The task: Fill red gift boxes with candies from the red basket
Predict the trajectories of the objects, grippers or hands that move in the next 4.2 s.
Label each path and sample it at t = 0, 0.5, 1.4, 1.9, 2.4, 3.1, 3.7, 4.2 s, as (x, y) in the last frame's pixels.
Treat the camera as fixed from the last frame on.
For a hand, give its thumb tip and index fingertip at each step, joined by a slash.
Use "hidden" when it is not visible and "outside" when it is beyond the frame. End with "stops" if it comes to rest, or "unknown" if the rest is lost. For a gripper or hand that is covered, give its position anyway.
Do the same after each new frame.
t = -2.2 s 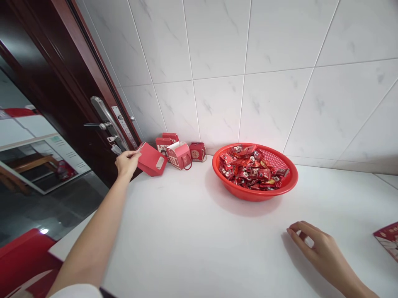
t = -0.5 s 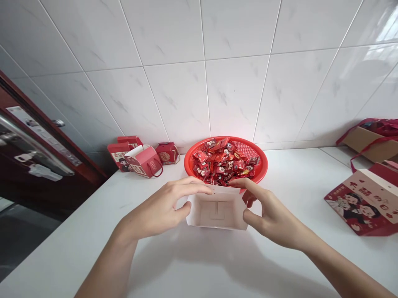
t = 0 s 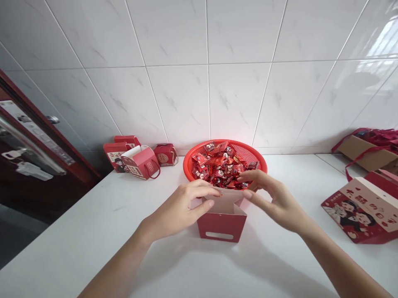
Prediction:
bunch of assorted red wrapped candies: hidden hidden hidden (217, 151) (214, 148) (240, 150) (240, 151) (244, 153)
left hand: (214, 200)/(223, 198) (209, 191)/(215, 191) (219, 172)/(219, 159) (215, 149)/(206, 156) (210, 144)/(210, 149) (215, 162)/(218, 161) (216, 179)/(219, 170) (215, 178)/(220, 172)
right hand: (243, 190)/(239, 179) (243, 182)/(247, 192) (249, 184)/(245, 193) (248, 184)/(245, 193) (239, 167)/(241, 172) (241, 151)/(243, 153) (242, 151)/(243, 153) (242, 156)/(244, 149)

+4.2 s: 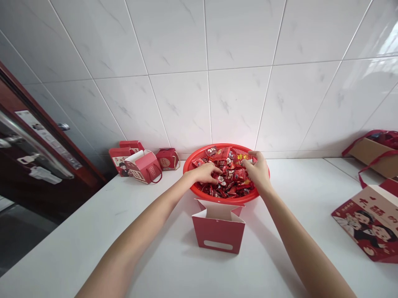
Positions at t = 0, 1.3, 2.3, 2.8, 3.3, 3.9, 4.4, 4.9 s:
bunch of assorted red wrapped candies: (245, 158) (239, 158) (249, 156) (248, 157) (243, 159) (236, 162) (231, 169) (235, 165)
left hand: (216, 183)/(221, 177) (210, 177)/(212, 177) (198, 155)/(206, 152) (208, 173)/(205, 170) (214, 165)/(217, 159) (225, 179)/(227, 172) (221, 185)/(226, 173) (221, 160)/(220, 159)
right hand: (243, 161)/(246, 154) (233, 157)/(237, 163) (245, 153)/(249, 156) (245, 154)/(249, 156) (239, 155)/(243, 160) (232, 159)/(236, 164) (225, 171)/(230, 175) (230, 161)/(233, 163)

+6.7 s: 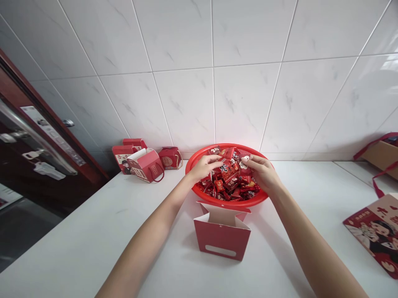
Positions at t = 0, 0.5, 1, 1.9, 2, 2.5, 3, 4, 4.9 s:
bunch of assorted red wrapped candies: (246, 163) (238, 168) (250, 161) (251, 162) (252, 162) (252, 162) (248, 164) stops
left hand: (225, 163)/(224, 162) (231, 166)/(231, 165) (221, 184)/(224, 181) (228, 176)/(226, 172) (227, 174)/(226, 173) (225, 156)/(229, 155) (232, 156)/(232, 154) (211, 174)/(215, 172) (211, 157)/(211, 160)
right hand: (240, 159)/(245, 164) (233, 165)/(237, 168) (250, 154)/(257, 160) (247, 153)/(250, 158) (247, 153)/(250, 158) (245, 155)/(247, 158) (239, 159)/(241, 161) stops

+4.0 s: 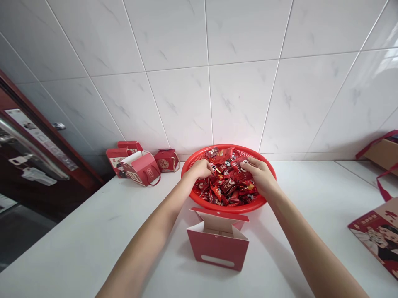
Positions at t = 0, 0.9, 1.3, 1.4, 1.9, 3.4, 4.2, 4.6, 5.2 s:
left hand: (209, 176)/(213, 175) (208, 159)/(209, 162) (213, 157)/(213, 160) (216, 153)/(217, 158) (227, 158)/(223, 160) (222, 176)/(221, 180) (201, 176)/(209, 173) (210, 175)/(209, 162) (214, 177)/(212, 163)

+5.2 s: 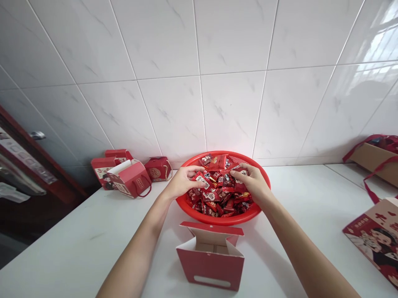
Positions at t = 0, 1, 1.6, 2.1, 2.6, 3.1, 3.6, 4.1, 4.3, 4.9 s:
bunch of assorted red wrapped candies: (240, 174) (240, 176) (247, 172) stops
small bunch of red and white wrapped candies: (201, 181) (210, 181) (206, 182) hidden hidden hidden (217, 174) (218, 171) (220, 169) (217, 166)
left hand: (208, 185)/(206, 170) (216, 186)/(217, 168) (212, 186)/(218, 178) (216, 194)/(220, 201) (218, 198)/(229, 203) (225, 196)/(226, 199) (225, 179)/(226, 175) (221, 173)/(224, 172) (221, 174)/(224, 172) (222, 172)/(223, 157)
right hand: (228, 170)/(231, 171) (228, 171)/(231, 171) (236, 164)/(241, 165) stops

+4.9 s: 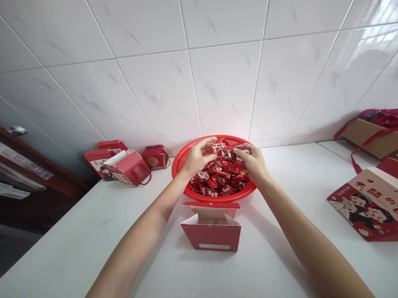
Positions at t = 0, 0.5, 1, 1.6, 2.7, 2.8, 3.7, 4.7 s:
bunch of assorted red wrapped candies: (242, 152) (242, 153) (239, 155) (236, 155) (235, 153) (235, 154) (259, 209) (240, 259)
small bunch of red and white wrapped candies: (212, 151) (209, 149) (213, 156) (213, 159) (207, 156) (206, 157) (186, 197) (203, 207)
left hand: (217, 156)/(218, 141) (218, 152)/(217, 148) (225, 161)/(225, 152) (226, 159)/(224, 157) (220, 151)/(215, 152) (218, 150)/(214, 151) (206, 189)/(204, 180) (196, 209)/(196, 222)
right hand: (231, 147)/(234, 148) (230, 147)/(234, 148) (228, 149)/(230, 151) (228, 148)/(228, 152) (238, 140)/(237, 144) (237, 140)/(235, 144) (242, 191)/(247, 211) (223, 255)/(233, 275)

